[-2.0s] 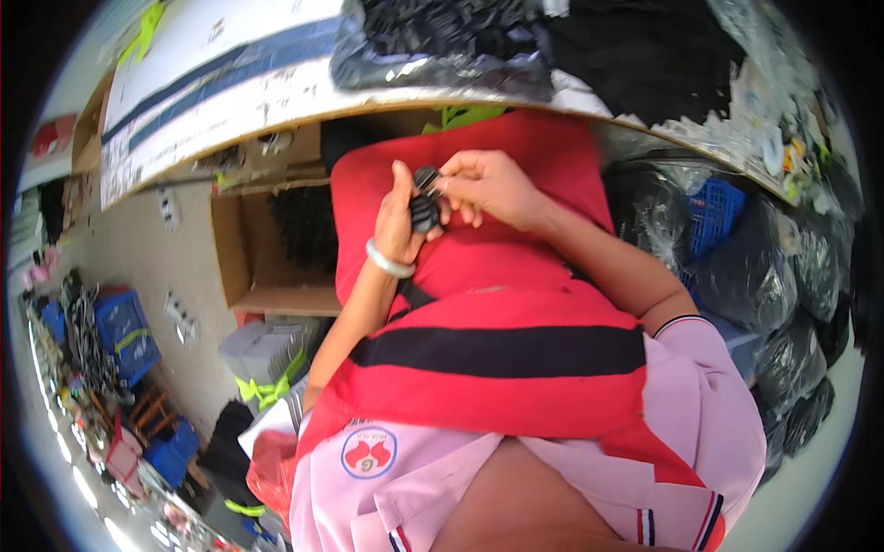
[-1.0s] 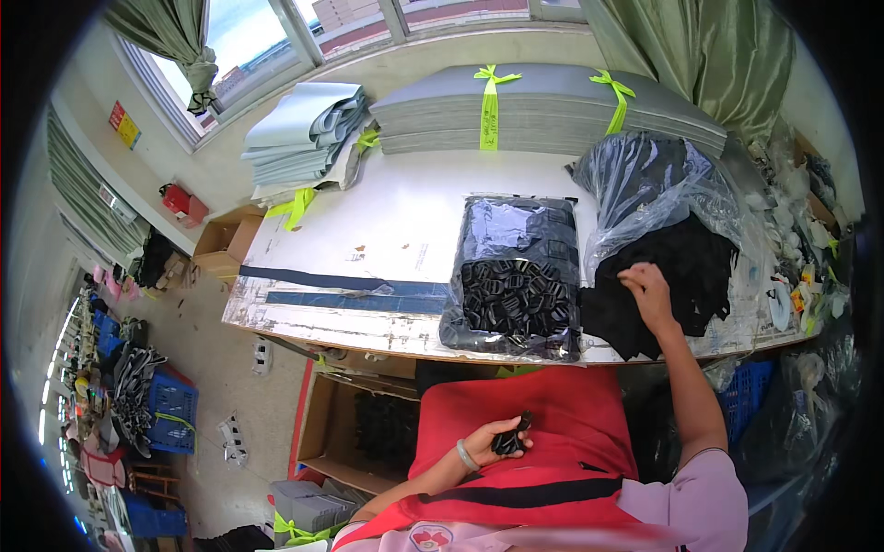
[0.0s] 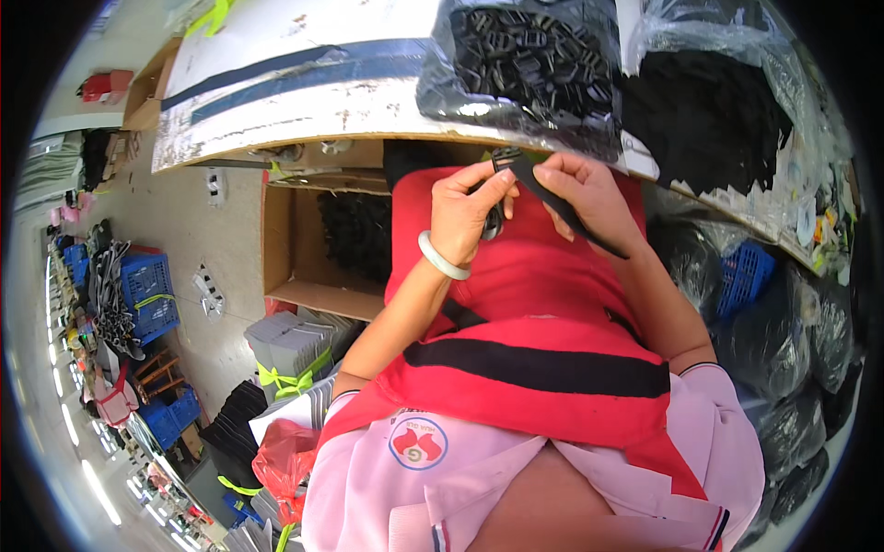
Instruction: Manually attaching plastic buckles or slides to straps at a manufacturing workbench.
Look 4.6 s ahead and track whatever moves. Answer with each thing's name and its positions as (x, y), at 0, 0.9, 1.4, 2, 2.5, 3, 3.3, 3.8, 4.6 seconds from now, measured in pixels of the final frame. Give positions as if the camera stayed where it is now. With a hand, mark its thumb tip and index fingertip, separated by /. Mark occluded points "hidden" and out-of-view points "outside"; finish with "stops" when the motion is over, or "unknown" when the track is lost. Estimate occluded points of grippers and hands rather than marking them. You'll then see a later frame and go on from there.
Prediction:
black fabric strap: (557, 204) (547, 213) (533, 192) (526, 217) (507, 254) (517, 253) (497, 238) hidden hidden
black plastic buckle: (506, 160) (518, 187) (511, 187) (516, 196) (519, 238) (522, 254) (500, 265) hidden hidden
handful of black plastic buckles: (492, 222) (492, 213) (486, 231) (480, 220) hidden hidden hidden (445, 262) (490, 245)
left hand: (509, 176)/(517, 169) (514, 194)/(518, 178) (502, 187)/(509, 186) (510, 205)/(510, 192) (509, 244)/(513, 232) (508, 260)/(515, 248) (485, 266)/(494, 256) (440, 221)/(450, 217) (518, 251)/(519, 240)
right hand: (541, 169)/(540, 189) (537, 174)/(525, 178) (548, 188)/(543, 179) (528, 199)/(529, 209) (530, 224)/(525, 234) (530, 219)/(531, 223) (507, 219)/(507, 210) (462, 262)/(462, 251) (527, 245)/(528, 248)

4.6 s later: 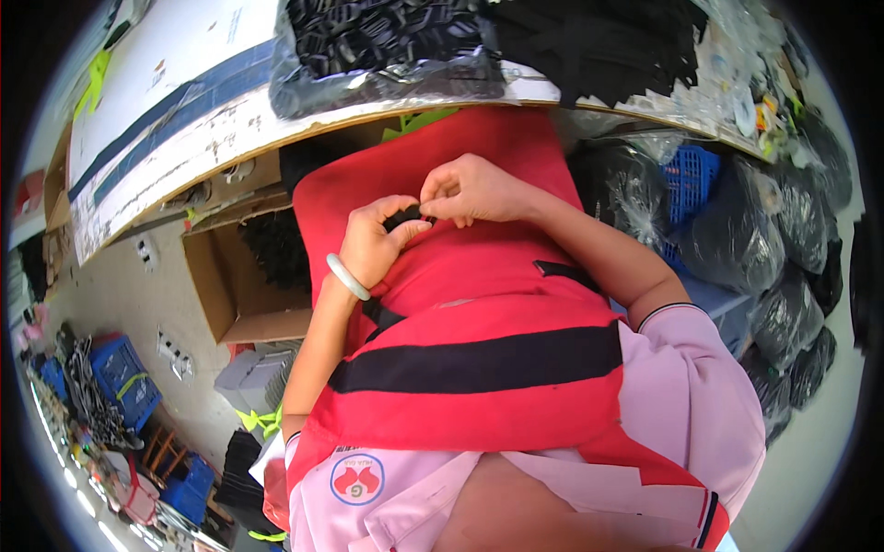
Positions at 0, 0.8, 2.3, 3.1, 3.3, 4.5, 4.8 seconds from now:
black fabric strap: hidden hidden (432, 211) (417, 193) (409, 210) (350, 247) hidden
black plastic buckle: (413, 213) (422, 188) (408, 165) (408, 165) (411, 192) (346, 270) hidden
handful of black plastic buckles: (392, 224) (399, 229) (394, 221) (383, 214) (384, 237) (305, 280) (288, 290)
left hand: (423, 220)/(421, 208) (410, 183)/(423, 195) (399, 175)/(412, 171) (400, 180)/(400, 166) (396, 201)/(399, 189) (334, 276)/(340, 263) (315, 279)/(275, 235)
right hand: (428, 211)/(433, 214) (555, 55)/(541, 32) (419, 172)/(414, 171) (423, 169)/(425, 173) (426, 179)/(422, 184) (372, 213)/(365, 208) (373, 243)/(368, 243)

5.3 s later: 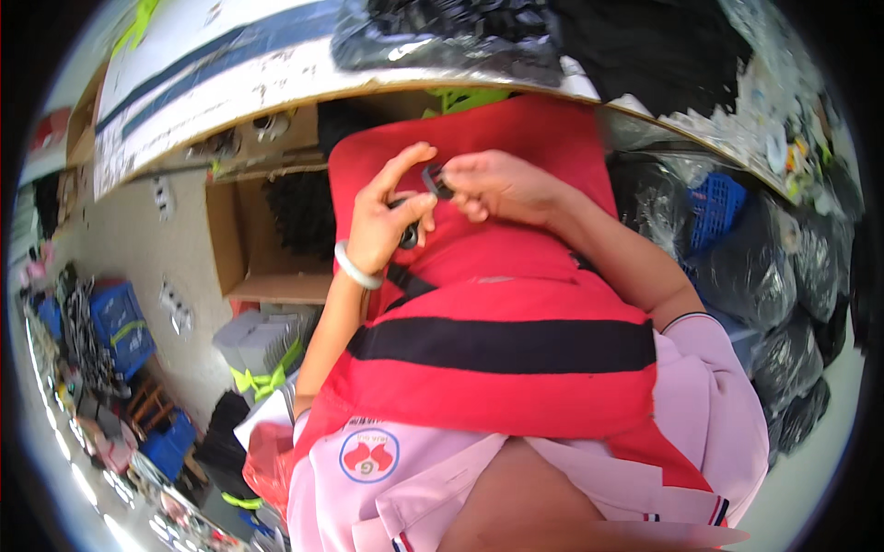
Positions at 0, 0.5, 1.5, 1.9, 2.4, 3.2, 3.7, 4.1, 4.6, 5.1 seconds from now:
black fabric strap: hidden hidden (493, 178) (486, 175) (459, 167) (453, 193) (450, 205) (451, 214) (454, 215) hidden
black plastic buckle: (438, 181) (422, 179) (440, 145) (448, 157) (437, 147) (457, 185) (456, 194) (457, 201) (461, 214) hidden
handful of black plastic buckles: (407, 228) (410, 215) (414, 182) (411, 183) (424, 193) hidden hidden hidden hidden (272, 276)
left hand: (430, 202)/(428, 155) (421, 179)/(424, 177) (440, 164)/(444, 157) (443, 168)/(449, 163) (433, 150)/(440, 148) (443, 195)/(449, 184) (441, 202)/(449, 189) (442, 206)/(449, 196) (448, 220)/(453, 208) (294, 260)/(249, 221)
right hand: (451, 176)/(445, 186) (612, 51)/(598, 35) (460, 150)/(462, 165) (459, 140)/(448, 145) (466, 150)/(474, 164) (466, 159)/(463, 163) (463, 172)/(457, 159) (462, 183)/(455, 176) (461, 182)/(464, 180) (426, 204)/(424, 202)

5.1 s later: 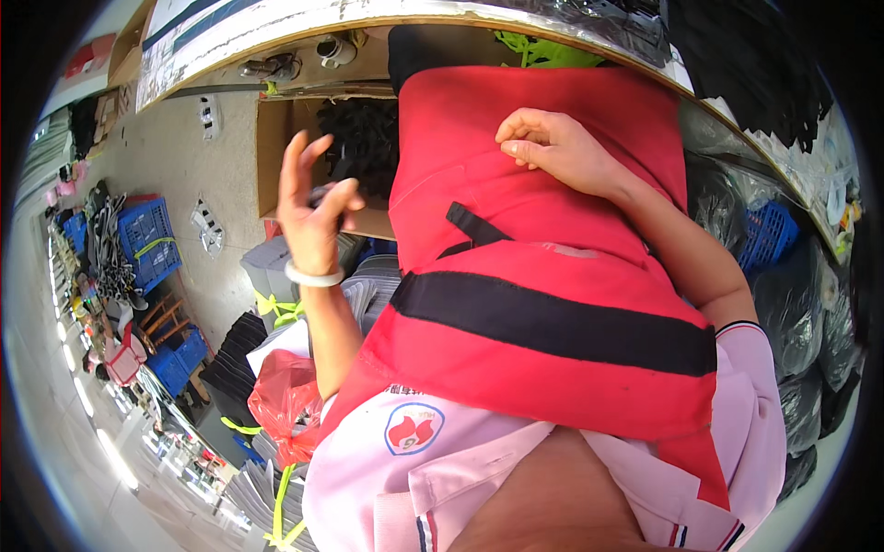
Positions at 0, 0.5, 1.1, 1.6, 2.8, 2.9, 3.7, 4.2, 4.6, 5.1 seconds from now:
black fabric strap: hidden hidden hidden hidden hidden hidden (591, 99) (591, 119) (594, 135) (589, 138)
black plastic buckle: hidden (517, 132) (565, 163) hidden (569, 117) (573, 110) (551, 85) (529, 84) (526, 92) (522, 95)
handful of black plastic buckles: (323, 197) (479, 173) (509, 163) hidden (544, 135) (548, 131) (530, 115) (510, 114) (511, 121) (507, 122)
left hand: (351, 183)/(307, 136) (517, 161)/(516, 111) (546, 149)/(547, 148) (515, 78)/(517, 79) (563, 106)/(571, 115) (569, 100)/(579, 109) (543, 80)/(554, 73) (519, 77)/(547, 72) (515, 88)/(544, 76) (510, 89)/(539, 77)
right hand: (505, 150)/(502, 148) (532, 135)/(535, 136) (594, 124)/(587, 130) (684, 39)/(685, 34) (700, 60)/(703, 51) (683, 76)/(682, 63) (594, 103)/(582, 101) (581, 91)/(568, 93) (566, 98)/(553, 112) (563, 97)/(550, 110)

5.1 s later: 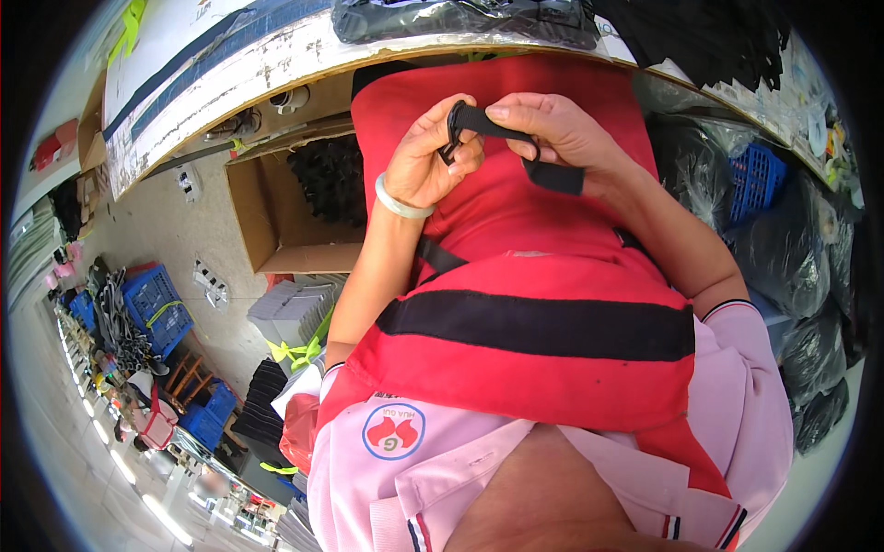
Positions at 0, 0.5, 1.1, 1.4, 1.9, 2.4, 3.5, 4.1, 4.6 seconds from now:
black fabric strap: (533, 149) (514, 154) (499, 123) (500, 139) (504, 144) (491, 152) hidden hidden hidden
black plastic buckle: (456, 121) (485, 136) (473, 111) (477, 116) (489, 121) (498, 161) hidden hidden hidden
black plastic buckle: hidden hidden hidden hidden hidden hidden (437, 187) (473, 142) (477, 131)
left hand: (442, 120)/(469, 97) (467, 119)/(484, 106) (468, 110)/(476, 107) (473, 117)/(478, 113) (487, 129)/(485, 117) (482, 167)/(489, 152) (413, 155)/(415, 120) (478, 153)/(486, 139) (474, 138)/(482, 135)
right hand: (496, 114)/(488, 129) (491, 113)/(481, 112) (512, 109)/(505, 109) (506, 127)/(510, 134) (507, 129)/(512, 137) (506, 135)/(503, 142) (453, 176)/(449, 180) (529, 121)/(524, 133) outside

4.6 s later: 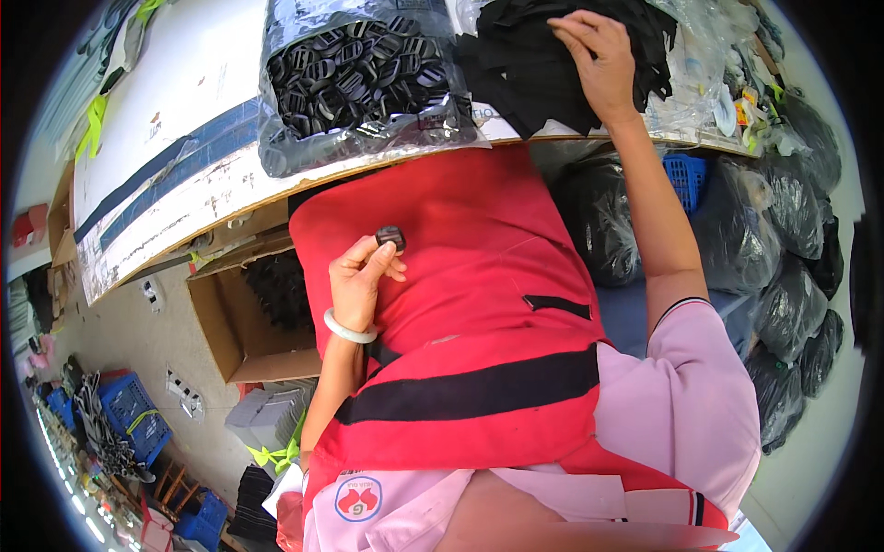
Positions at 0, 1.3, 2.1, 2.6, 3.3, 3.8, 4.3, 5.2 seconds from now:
black fabric strap: hidden (435, 240) (416, 240) (395, 261) (391, 265) hidden hidden hidden
black plastic buckle: (391, 239) (388, 213) (391, 221) (401, 251) (394, 278) hidden hidden hidden
handful of black plastic buckles: hidden hidden hidden hidden hidden hidden (330, 78) (363, 215)
left hand: (389, 245)/(396, 241) (391, 232)/(389, 221) (384, 226)/(387, 217) (393, 257)/(393, 246) (377, 295)/(377, 284) (300, 234)/(286, 210) (340, 84)/(324, 63) (360, 190)/(366, 182)
right hand: (563, 35)/(556, 24) (404, 203)/(397, 215) (410, 225)/(420, 231) (405, 236)/(405, 244) (391, 248)/(389, 250) (396, 277)/(394, 273) (410, 276)/(407, 272) (391, 241)/(397, 248)

